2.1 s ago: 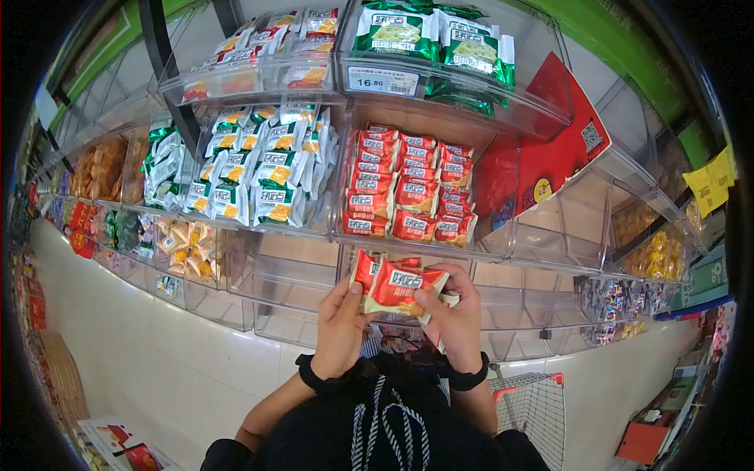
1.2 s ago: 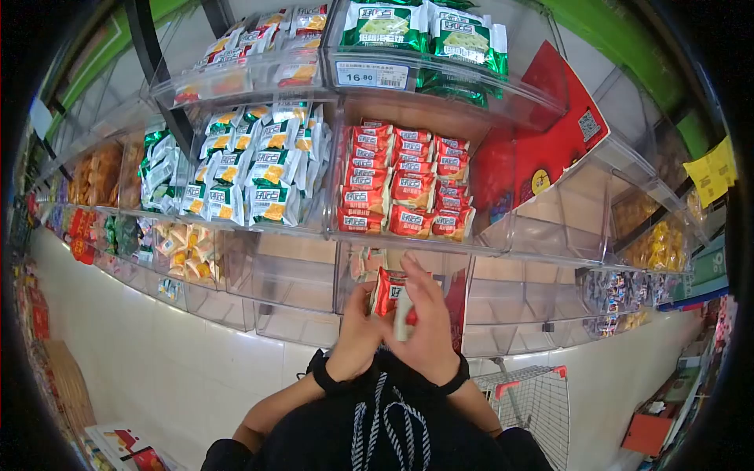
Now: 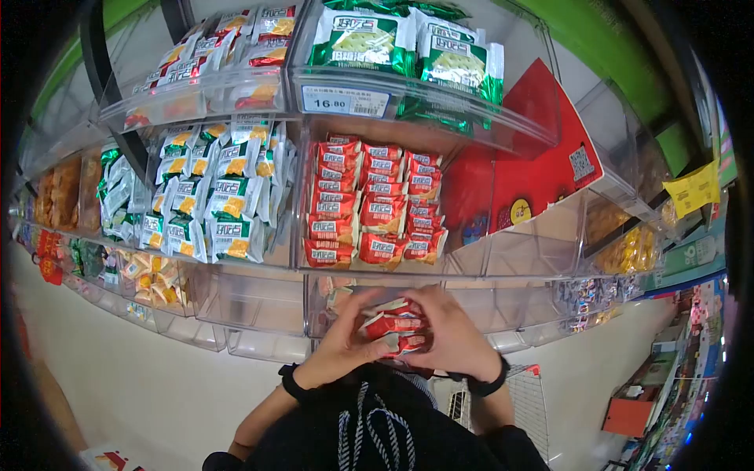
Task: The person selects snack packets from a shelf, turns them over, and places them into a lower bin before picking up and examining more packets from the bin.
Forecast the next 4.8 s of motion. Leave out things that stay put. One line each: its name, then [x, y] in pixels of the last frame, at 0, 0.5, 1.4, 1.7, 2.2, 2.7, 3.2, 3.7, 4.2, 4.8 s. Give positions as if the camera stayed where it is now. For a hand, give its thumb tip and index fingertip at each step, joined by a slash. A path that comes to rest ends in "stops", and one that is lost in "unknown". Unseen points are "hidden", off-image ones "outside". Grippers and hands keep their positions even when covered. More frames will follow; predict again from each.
bunch of red biscuit packets: [395, 326] [422, 190] [426, 206] stops
bunch of red biscuit packets: hidden hidden hidden hidden hidden hidden hidden [340, 302] [410, 332] [427, 353]
left hand: [388, 345]/[382, 292] [351, 300]/[365, 284] [337, 339]/[352, 328] [342, 352]/[356, 342] [329, 353]/[341, 344] [286, 347]/[294, 343] [265, 354]/[272, 350] [284, 347]/[291, 341] [405, 359]/[405, 347] [369, 359]/[351, 315]
right hand: [405, 352]/[406, 295] [428, 223]/[422, 181] [436, 215]/[432, 186] [434, 191]/[437, 187] [405, 213]/[428, 190] [334, 302]/[338, 297] [324, 283]/[329, 278] [356, 292]/[360, 283] [417, 342]/[421, 313] [465, 383]/[471, 337]

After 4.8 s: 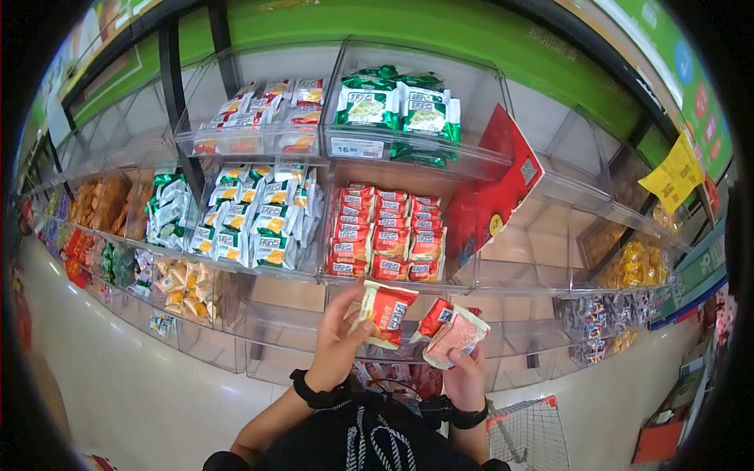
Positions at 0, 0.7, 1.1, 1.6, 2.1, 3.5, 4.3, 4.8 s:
bunch of red biscuit packets: [418, 323] [379, 307] [365, 297] [355, 297] [355, 297] [368, 320] [431, 203] [386, 204]
left hand: [371, 324]/[358, 287] [358, 315]/[345, 292] [345, 303]/[337, 280] [337, 301]/[330, 281] [350, 313]/[340, 291] [379, 346]/[362, 303] [366, 323]/[369, 298] [354, 314]/[360, 301]
right hand: [453, 352]/[458, 319] [400, 327]/[428, 302] [385, 315]/[398, 299] [387, 316]/[387, 300] [365, 329]/[369, 301] [388, 331]/[406, 276] [430, 220]/[437, 182] [388, 211]/[392, 184]

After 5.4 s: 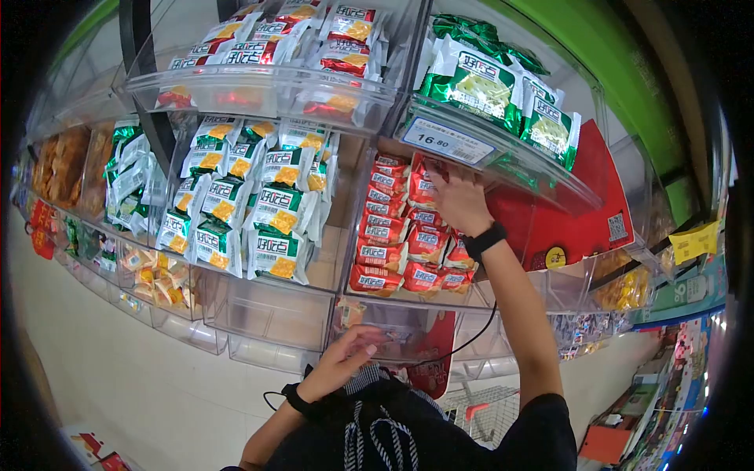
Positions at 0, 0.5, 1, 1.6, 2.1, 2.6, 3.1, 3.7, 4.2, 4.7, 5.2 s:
red biscuit packet: hidden hidden hidden [361, 319] [441, 340] [507, 330] [461, 270] [460, 281] [463, 292] stops
red biscuit packet: hidden hidden hidden [352, 328] [408, 378] [404, 339] [382, 322] [379, 320] [455, 271] [425, 276] [429, 281]
left hand: [374, 350]/[381, 332] [296, 345]/[302, 338] [281, 368]/[285, 364] [336, 369]/[340, 351] [401, 389]/[413, 377] [403, 345]/[402, 322] [377, 329]/[374, 306] [371, 327]/[368, 305] [400, 342]/[398, 322] [371, 354]/[376, 345] [301, 352]/[310, 344]
right hand: [430, 203]/[436, 173] [398, 334]/[404, 310] [336, 288]/[342, 296] [361, 302]/[360, 306] [441, 357]/[433, 347] [496, 344]/[505, 323] [474, 272]/[481, 252] [469, 288]/[476, 264] [457, 289]/[463, 262] [434, 288]/[435, 271] [443, 293]/[453, 274]

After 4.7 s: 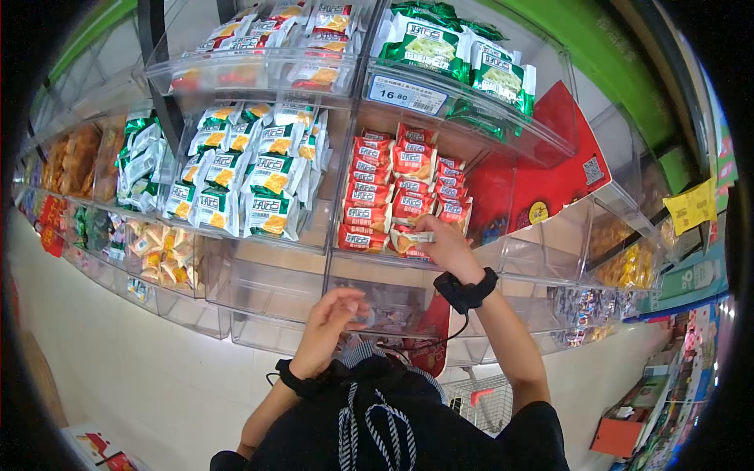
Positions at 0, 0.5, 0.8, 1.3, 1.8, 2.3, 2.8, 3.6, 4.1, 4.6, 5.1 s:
white and red biscuit packet: hidden hidden hidden hidden hidden hidden [347, 348] [336, 354] [344, 360] [349, 366] [350, 370]
white and red biscuit packet: hidden hidden hidden hidden hidden [361, 354] [359, 356] [374, 352] [368, 362] [374, 365] [376, 367]
left hand: [354, 303]/[361, 297] [289, 304]/[298, 298] [278, 322]/[286, 319] [323, 399]/[325, 396] [345, 367]/[347, 365] [350, 353]/[368, 344] [341, 351]/[351, 345] [334, 353]/[334, 347] [343, 362]/[343, 353] [343, 370]/[349, 371] [347, 378]/[349, 368]
right hand: [420, 249]/[420, 232] [427, 249]/[435, 230] [448, 324]/[451, 318] [386, 392]/[390, 386] [374, 365]/[379, 355] [362, 362]/[362, 349] [359, 367]/[359, 352] [376, 356]/[379, 344] [370, 366]/[375, 355] [370, 372]/[380, 360] [364, 373]/[380, 359]

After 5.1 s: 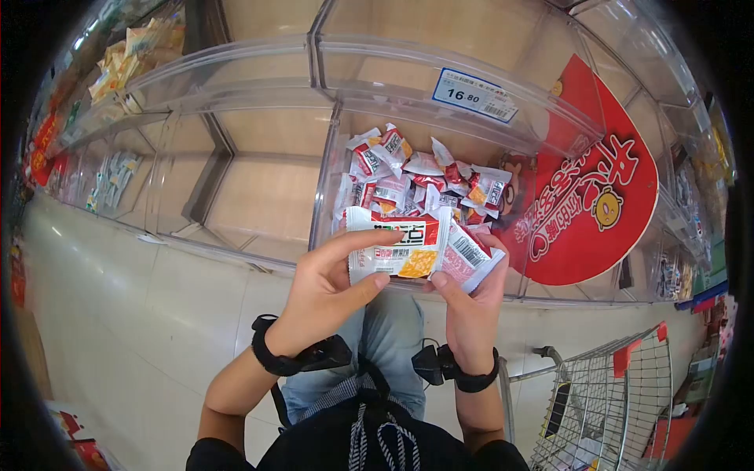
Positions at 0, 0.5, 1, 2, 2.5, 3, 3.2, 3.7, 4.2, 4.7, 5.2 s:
white and red biscuit packet: [396, 245] [400, 236] [395, 229] [458, 239] [440, 241] [435, 241] [444, 247] [363, 258] [284, 176] [306, 203] [310, 160]
white and red biscuit packet: [469, 256] [456, 250] [434, 254] [450, 264] [453, 270] [432, 281] [420, 297] [344, 311] [269, 202] [295, 227] [304, 182]
left hand: [385, 279]/[394, 235] [385, 274]/[395, 231] [381, 266]/[386, 222] [387, 278]/[392, 235] [384, 291]/[396, 249] [379, 294]/[394, 255] [387, 300]/[384, 227] [323, 327]/[364, 254] [257, 212]/[275, 186] [294, 235]/[314, 218] [300, 187]/[313, 163]
right hand: [438, 275]/[478, 234] [438, 271]/[479, 249] [422, 281]/[473, 237] [472, 276]/[469, 262] [478, 285]/[475, 261] [456, 292]/[455, 260] [431, 322]/[441, 279] [357, 343]/[385, 308] [418, 304]/[448, 278] [435, 297]/[453, 287] [429, 295]/[443, 289]

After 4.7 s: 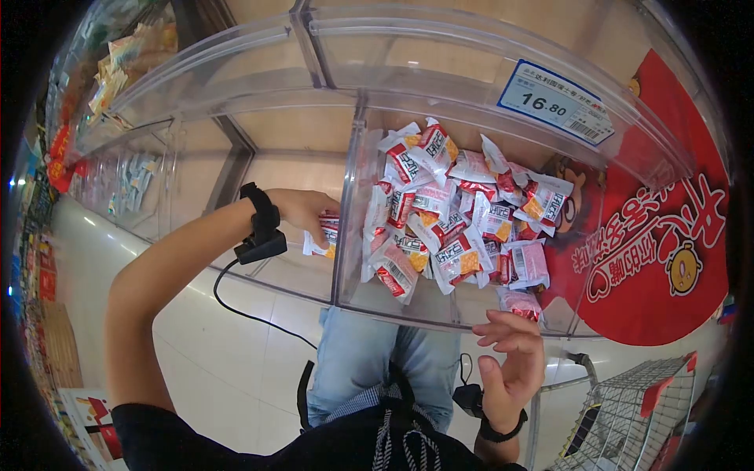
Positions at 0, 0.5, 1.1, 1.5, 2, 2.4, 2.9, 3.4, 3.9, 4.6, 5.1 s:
white and red biscuit packet: [329, 225] [334, 171] [302, 169] [314, 154] [332, 156] stops
white and red biscuit packet: [323, 239] [332, 186] [304, 183] [323, 166] [343, 171] [347, 173] [351, 177] [330, 186] stops
white and red biscuit packet: [500, 167] [500, 167] [500, 167] [500, 167] [500, 167] [500, 167] [500, 167] [500, 167] [500, 167] [464, 147] [406, 319]
white and red biscuit packet: hidden hidden hidden hidden hidden hidden hidden hidden hidden [457, 174] [488, 300]
left hand: [321, 249]/[344, 227] [327, 193]/[342, 163] [296, 182]/[308, 155] [323, 164]/[325, 149] [339, 171]/[342, 155] [348, 173]/[340, 176] [351, 180]/[335, 210] [235, 228]/[259, 236] [305, 347]/[332, 352] [390, 327]/[408, 326] [414, 297]/[415, 257]
right hand: [475, 359]/[498, 345] [470, 353]/[486, 342] [460, 353]/[470, 348] [454, 360]/[467, 354] [459, 341]/[466, 339] [457, 343]/[466, 340] [454, 353]/[464, 351] [504, 341]/[525, 316] [432, 190]/[472, 139] [451, 179]/[475, 149] [450, 357]/[475, 307]

